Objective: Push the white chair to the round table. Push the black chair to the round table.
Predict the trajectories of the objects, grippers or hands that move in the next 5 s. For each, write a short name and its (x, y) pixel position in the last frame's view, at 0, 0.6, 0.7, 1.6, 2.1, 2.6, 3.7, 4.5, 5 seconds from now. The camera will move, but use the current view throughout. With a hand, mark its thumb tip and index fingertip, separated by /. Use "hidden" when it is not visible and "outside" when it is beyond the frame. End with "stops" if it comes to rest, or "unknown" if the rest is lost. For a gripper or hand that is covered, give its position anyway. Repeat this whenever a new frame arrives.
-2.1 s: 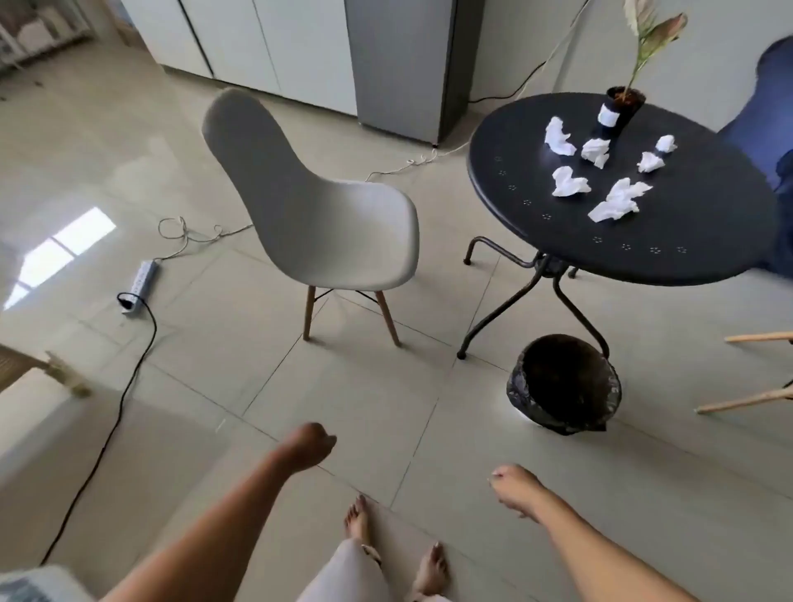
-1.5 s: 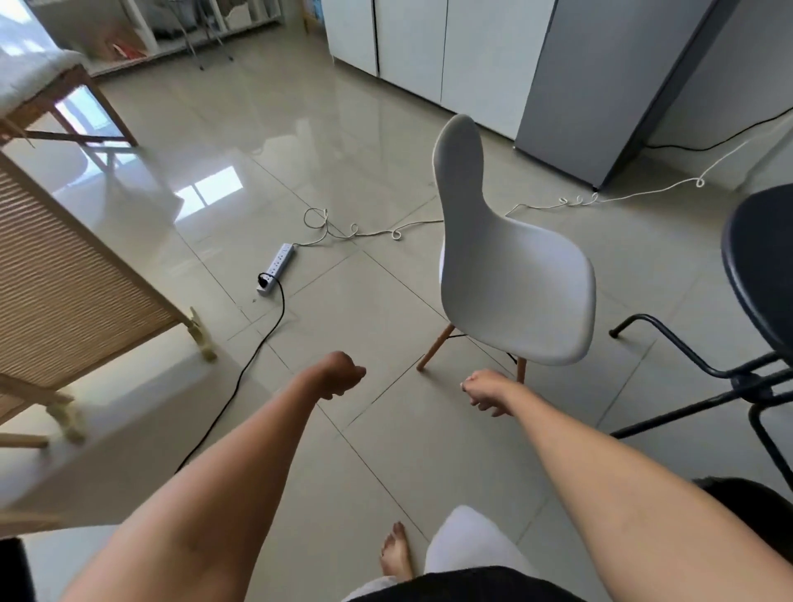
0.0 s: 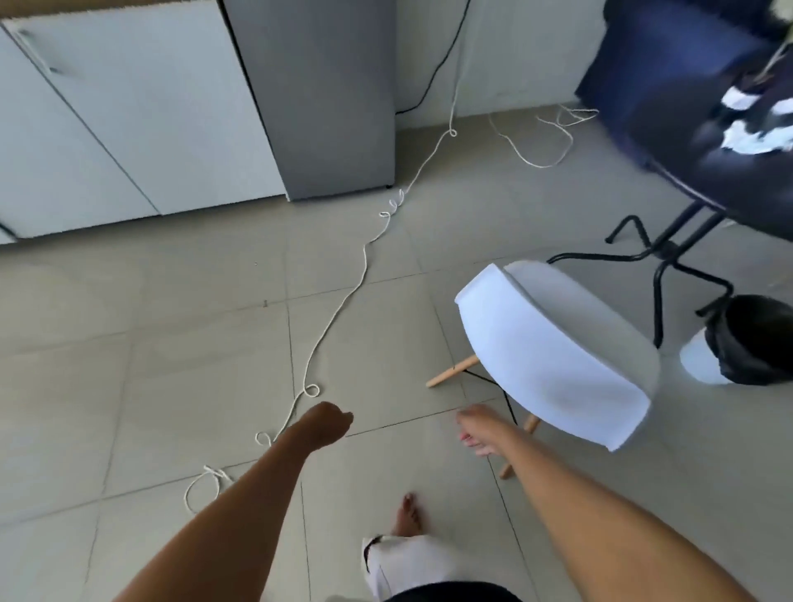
white chair with wooden legs: (558, 354) (558, 354) (558, 354) (548, 353) (575, 324) (594, 304) (589, 279) stops
left hand: (351, 410)/(345, 426) (439, 275)/(428, 295) (458, 252)/(441, 275) (540, 287)/(526, 292) (567, 214)/(549, 242) (592, 205)/(581, 210) (461, 376)/(453, 374) (789, 471)/(749, 460) outside
right hand: (465, 422)/(459, 426) (576, 425)/(563, 421) (610, 434)/(596, 423) (621, 376)/(603, 389) (679, 313)/(658, 332) (672, 265)/(667, 269) (517, 530)/(502, 531) outside outside

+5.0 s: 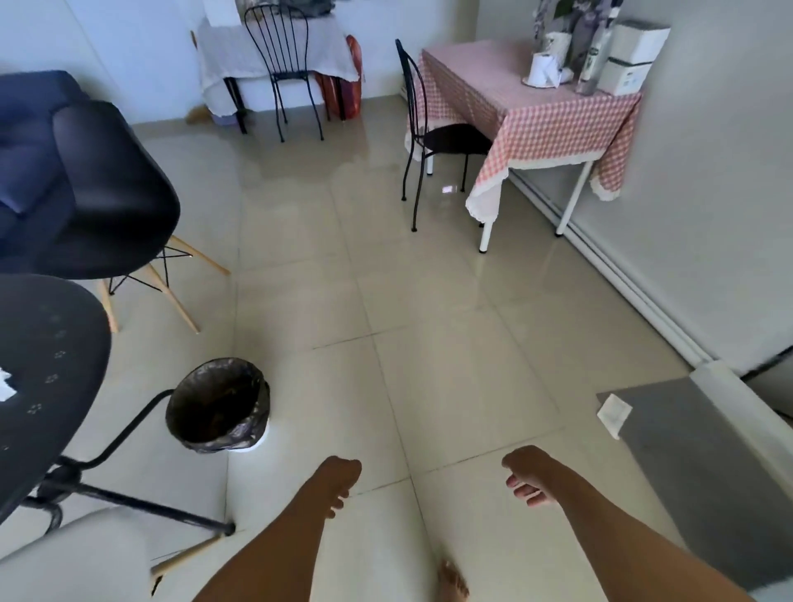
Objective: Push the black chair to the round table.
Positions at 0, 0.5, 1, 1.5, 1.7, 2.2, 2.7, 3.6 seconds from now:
left hand: (360, 462)/(356, 477) (346, 306)/(346, 314) (312, 214)/(314, 219) (266, 178)/(270, 183) (247, 162)/(252, 171) (224, 134)/(228, 140) (192, 136)/(194, 132) (153, 134)/(162, 142)
right hand: (509, 457)/(509, 461) (436, 293)/(436, 290) (380, 192)/(381, 195) (316, 151)/(317, 153) (299, 138)/(301, 142) (257, 107)/(258, 104) (190, 107)/(194, 116) (81, 128)/(86, 134)

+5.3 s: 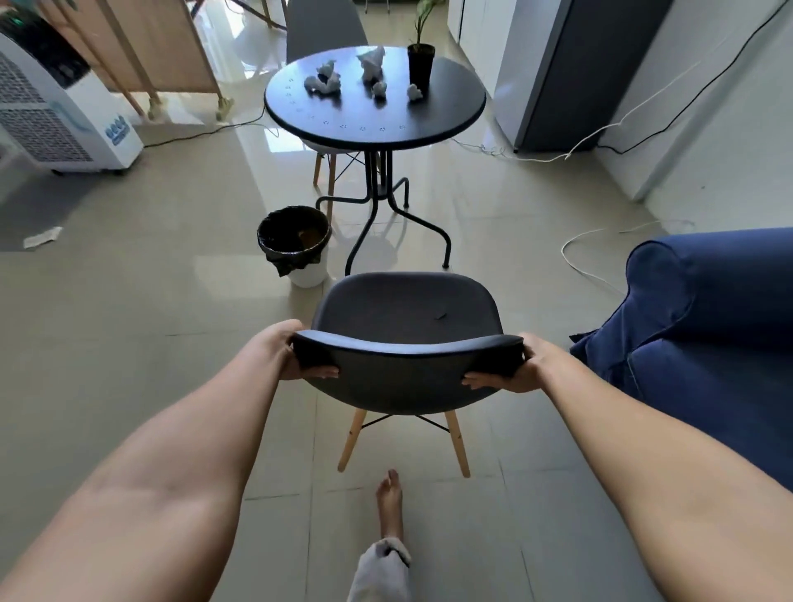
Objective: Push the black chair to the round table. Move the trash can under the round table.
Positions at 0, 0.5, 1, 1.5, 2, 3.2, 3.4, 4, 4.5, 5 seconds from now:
black chair with wooden legs: hidden hidden (407, 236) (405, 240) (390, 240) stops

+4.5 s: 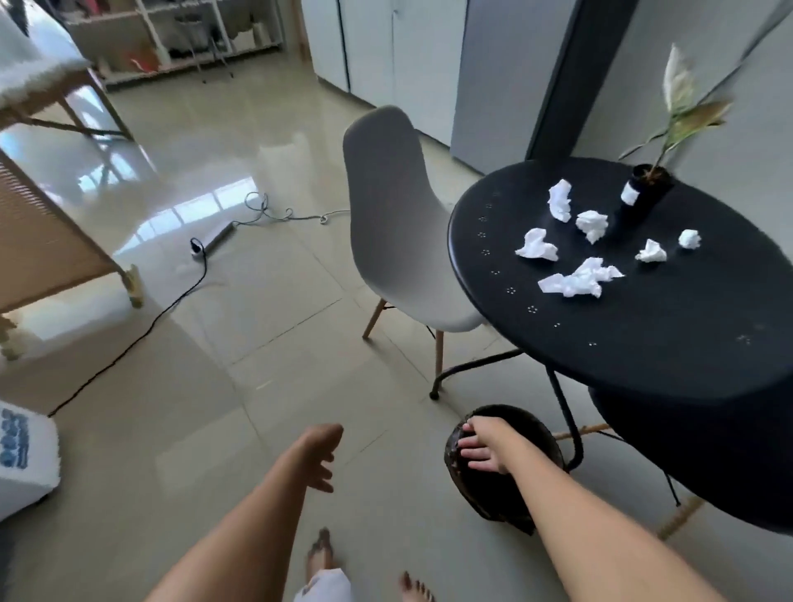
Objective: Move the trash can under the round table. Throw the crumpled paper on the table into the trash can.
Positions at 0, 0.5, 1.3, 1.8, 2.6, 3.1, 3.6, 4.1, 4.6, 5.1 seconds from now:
crumpled white paper: (537, 246) (537, 246) (537, 246) (531, 264) (525, 441) (497, 431) (509, 430) (492, 431) stops
large crumpled white paper: (579, 279) (579, 279) (579, 279) (578, 294) (560, 530) (517, 490) stops
left hand: (343, 427)/(339, 443) (398, 316)/(392, 325) (527, 236)/(554, 216) (522, 252)/(535, 261) (522, 411)/(531, 427) (506, 420)/(511, 424) (518, 420)/(532, 418) (492, 377)/(490, 380) (519, 245)/(505, 250) (557, 200)/(566, 178)
right hand: (470, 426)/(460, 430) (513, 396)/(506, 402) (559, 274)/(617, 246) (569, 287)/(576, 278) (552, 492)/(555, 495) (503, 457)/(532, 465) (517, 498)/(519, 498) (518, 498)/(517, 496) (607, 347)/(602, 348) (604, 237)/(626, 209)

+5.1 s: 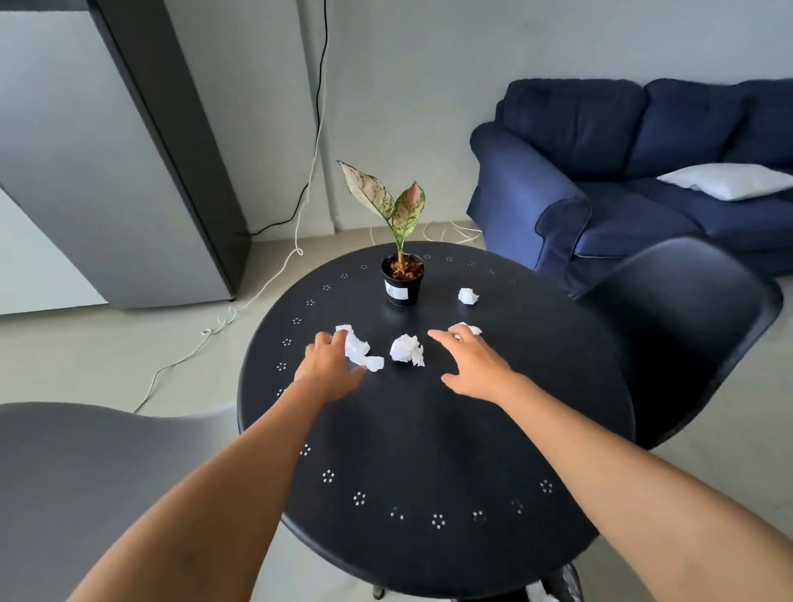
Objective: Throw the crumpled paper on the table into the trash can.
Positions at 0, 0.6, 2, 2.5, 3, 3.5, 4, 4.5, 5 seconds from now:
long crumpled white paper: (359, 351) (390, 369) outside outside outside hidden hidden hidden hidden
round crumpled white paper: (406, 350) (425, 373) outside outside stops
small crumpled white paper: (468, 329) (468, 329) (468, 329) (468, 329) (468, 329) (468, 329) (470, 340) (514, 394) outside
tiny crumpled white paper ball: (467, 295) (467, 295) (467, 295) (467, 295) (467, 295) (467, 295) (473, 303) (571, 379) outside
left hand: (364, 367)/(343, 332) (363, 371)/(372, 371) outside outside/(588, 601) (546, 441)/(530, 444) (450, 345)/(441, 327) (459, 342)/(469, 334) (498, 402)/(510, 405) outside
right hand: (447, 374)/(432, 330) (434, 368)/(420, 362) outside outside (647, 484)/(643, 466) (505, 311)/(500, 291) (485, 304)/(465, 300) (589, 395)/(571, 399) outside

